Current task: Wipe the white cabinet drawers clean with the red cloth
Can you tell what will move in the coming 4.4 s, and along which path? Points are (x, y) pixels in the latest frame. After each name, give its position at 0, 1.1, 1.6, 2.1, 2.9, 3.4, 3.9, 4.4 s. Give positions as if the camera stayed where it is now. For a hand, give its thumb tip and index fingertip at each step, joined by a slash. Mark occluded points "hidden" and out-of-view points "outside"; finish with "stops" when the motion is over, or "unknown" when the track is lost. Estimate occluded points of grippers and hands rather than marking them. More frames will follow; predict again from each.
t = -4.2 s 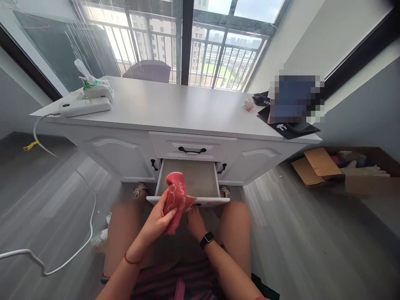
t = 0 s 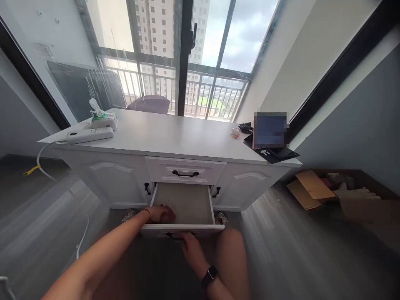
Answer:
red cloth: hidden (161, 237) (202, 237) (210, 242) (151, 239) (153, 236) (169, 236) (137, 241)
right hand: (184, 244)/(176, 236) (212, 219)/(211, 219) (213, 217)/(211, 219) (214, 218)/(212, 220) (212, 215)/(211, 220) (212, 216)/(211, 221) (212, 216)/(210, 221) (181, 244)/(179, 237)

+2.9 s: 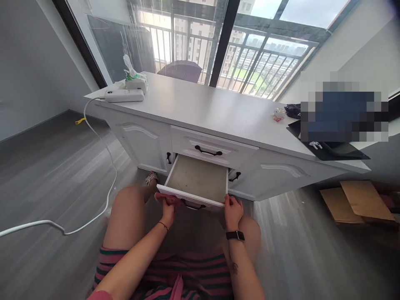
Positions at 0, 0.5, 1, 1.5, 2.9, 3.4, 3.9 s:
red cloth: (168, 198) (170, 196) (184, 200) (157, 196) (170, 193) (178, 223) (190, 178)
white drawer with black handle: (191, 203) (192, 201) (191, 199) (196, 202) (203, 168) stops
left hand: (176, 204)/(169, 194) (183, 200)/(170, 191) (185, 200)/(178, 190) (156, 200)/(154, 192) (173, 198)/(171, 191) (163, 215)/(169, 214) unknown
right hand: (228, 195)/(225, 199) (228, 195)/(224, 199) (227, 195)/(223, 200) (193, 209)/(191, 204) (191, 177)/(194, 175) (194, 216)/(184, 212) (209, 162)/(202, 163)

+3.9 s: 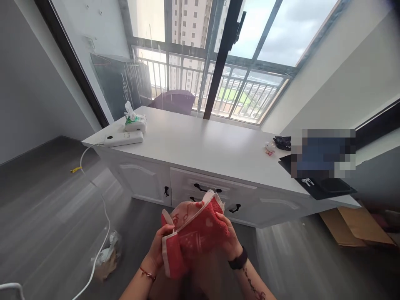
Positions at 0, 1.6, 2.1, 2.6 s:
red cloth: (194, 233) outside hidden hidden
right hand: (213, 212)/(206, 212) outside unknown

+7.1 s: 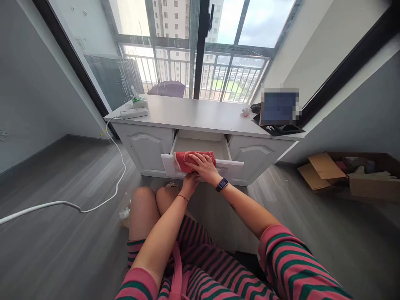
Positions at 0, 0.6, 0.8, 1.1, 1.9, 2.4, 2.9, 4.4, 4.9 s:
red cloth: (194, 161) (233, 170) (227, 174) (205, 177) (202, 158) (228, 154) (217, 189) (198, 184) (196, 191)
white drawer with black handle: hidden hidden hidden hidden hidden hidden (198, 155) (197, 174) (197, 183)
white drawer with black handle: (201, 167) (204, 168) (201, 167) (202, 167) (201, 162) (202, 156) (201, 145) stops
left hand: (198, 171)/(196, 171) (199, 169)/(193, 174) (199, 168)/(194, 172) (200, 167)/(196, 169) (180, 166)/(179, 165) (197, 158)/(198, 157) (197, 145)/(197, 148) (195, 174)/(195, 178) (195, 181)/(194, 185)
right hand: (195, 167)/(186, 162) (234, 179)/(223, 172) (228, 182)/(217, 180) (208, 183)/(200, 182) (199, 165)/(193, 160) (224, 159)/(219, 155) (220, 187)/(220, 182) (198, 185)/(198, 179) (197, 195)/(197, 186)

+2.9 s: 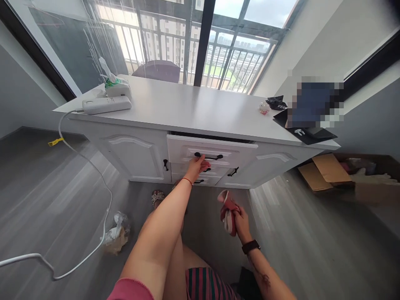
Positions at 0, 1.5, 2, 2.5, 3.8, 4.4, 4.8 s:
red cloth: (229, 211) (202, 201) (201, 212) (227, 214) hidden (205, 175) (209, 179)
white drawer with black handle: (206, 168) (201, 190) (201, 201) hidden (202, 207) stops
left hand: (205, 154)/(205, 159) (200, 191)/(199, 196) (199, 200)/(199, 205) unknown
right hand: (233, 208)/(231, 200) (203, 203)/(202, 194) (203, 218)/(201, 204) (225, 210)/(215, 195) unknown

